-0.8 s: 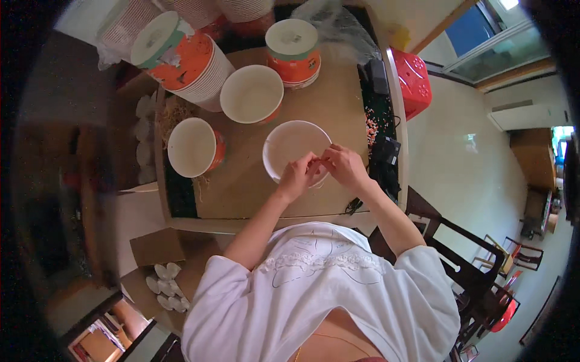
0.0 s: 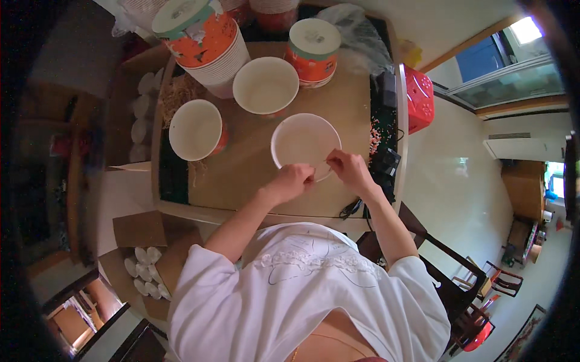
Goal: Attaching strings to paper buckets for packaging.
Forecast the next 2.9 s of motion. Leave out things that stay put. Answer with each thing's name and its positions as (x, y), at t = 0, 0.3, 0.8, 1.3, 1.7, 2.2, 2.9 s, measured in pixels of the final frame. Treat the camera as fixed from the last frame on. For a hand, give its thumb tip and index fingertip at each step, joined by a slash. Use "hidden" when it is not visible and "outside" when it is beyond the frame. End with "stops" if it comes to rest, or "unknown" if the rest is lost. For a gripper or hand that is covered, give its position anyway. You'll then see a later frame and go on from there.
left hand: (307, 185)/(309, 177) (310, 183)/(313, 175) (304, 160)/(302, 159) (325, 176)/(320, 166) (333, 173)/(331, 154) (327, 177)/(321, 173) (326, 173)/(322, 170)

